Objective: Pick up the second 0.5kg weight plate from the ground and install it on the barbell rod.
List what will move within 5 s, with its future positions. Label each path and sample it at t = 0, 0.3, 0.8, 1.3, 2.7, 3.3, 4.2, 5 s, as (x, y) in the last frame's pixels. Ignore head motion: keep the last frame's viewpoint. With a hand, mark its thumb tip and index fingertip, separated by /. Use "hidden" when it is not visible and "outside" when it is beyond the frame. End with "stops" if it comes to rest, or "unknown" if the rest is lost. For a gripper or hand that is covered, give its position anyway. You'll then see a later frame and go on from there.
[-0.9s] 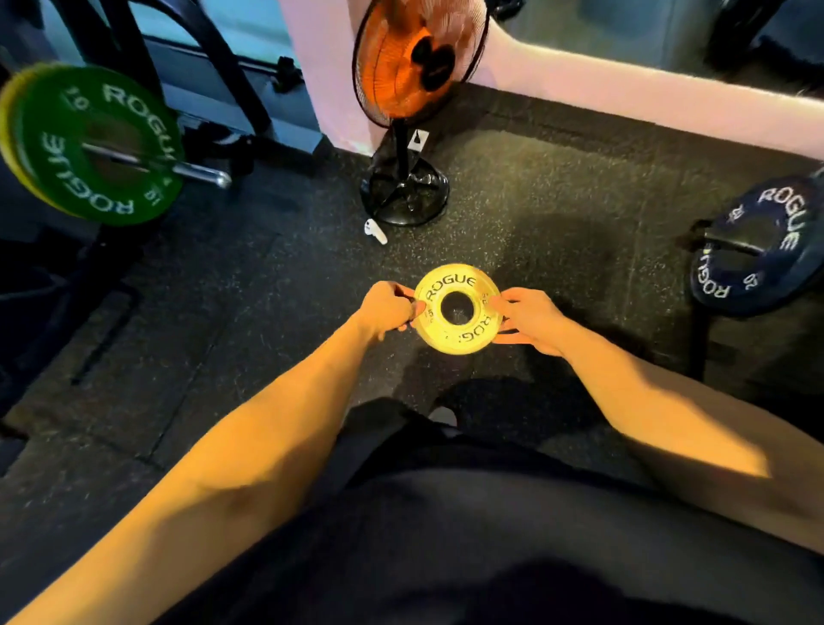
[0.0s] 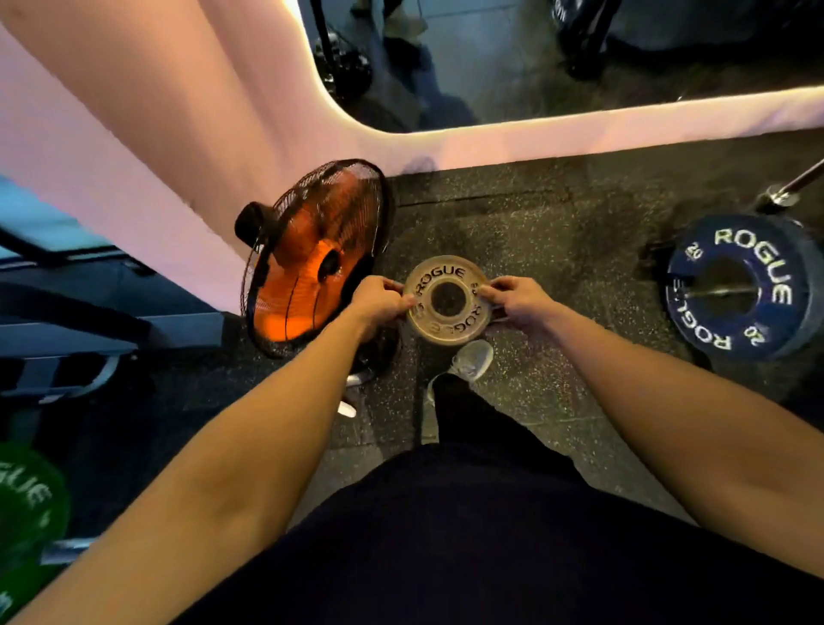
small yellow Rogue weight plate: (448, 300) (470, 205) (580, 165) (701, 176) hidden hidden hidden hidden
left hand: (416, 297)/(409, 294) (445, 197)/(439, 200) (565, 139)/(560, 141) (712, 118)/(704, 119) unknown
right hand: (478, 290)/(476, 294) (502, 194)/(499, 198) (611, 164)/(612, 166) (744, 161)/(738, 167) unknown

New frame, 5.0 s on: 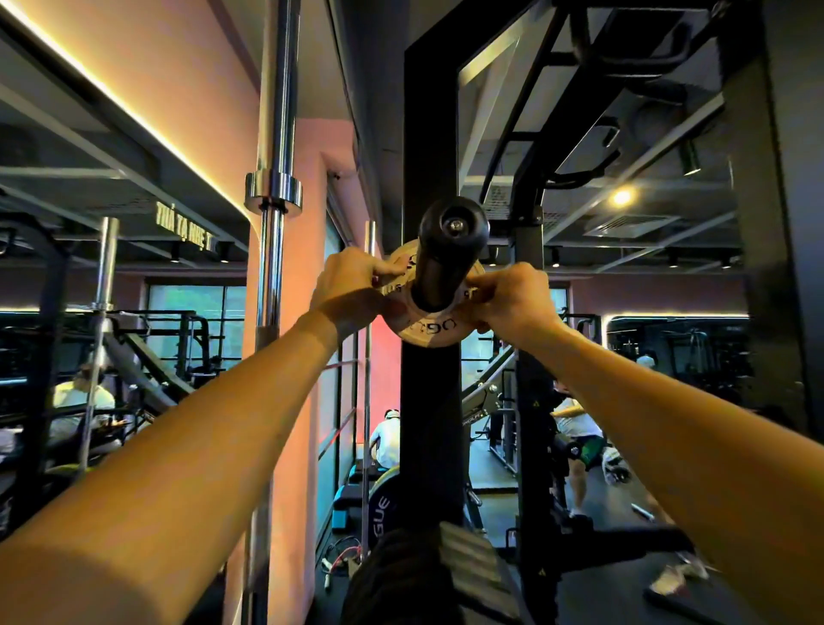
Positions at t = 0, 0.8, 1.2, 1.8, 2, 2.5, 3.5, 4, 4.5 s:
left hand: (402, 296)/(400, 288) outside/(372, 588) outside outside/(369, 586) outside/(364, 600) outside outside outside outside
right hand: (461, 310)/(457, 296) outside/(584, 567) outside outside/(530, 606) outside/(536, 618) outside outside outside outside

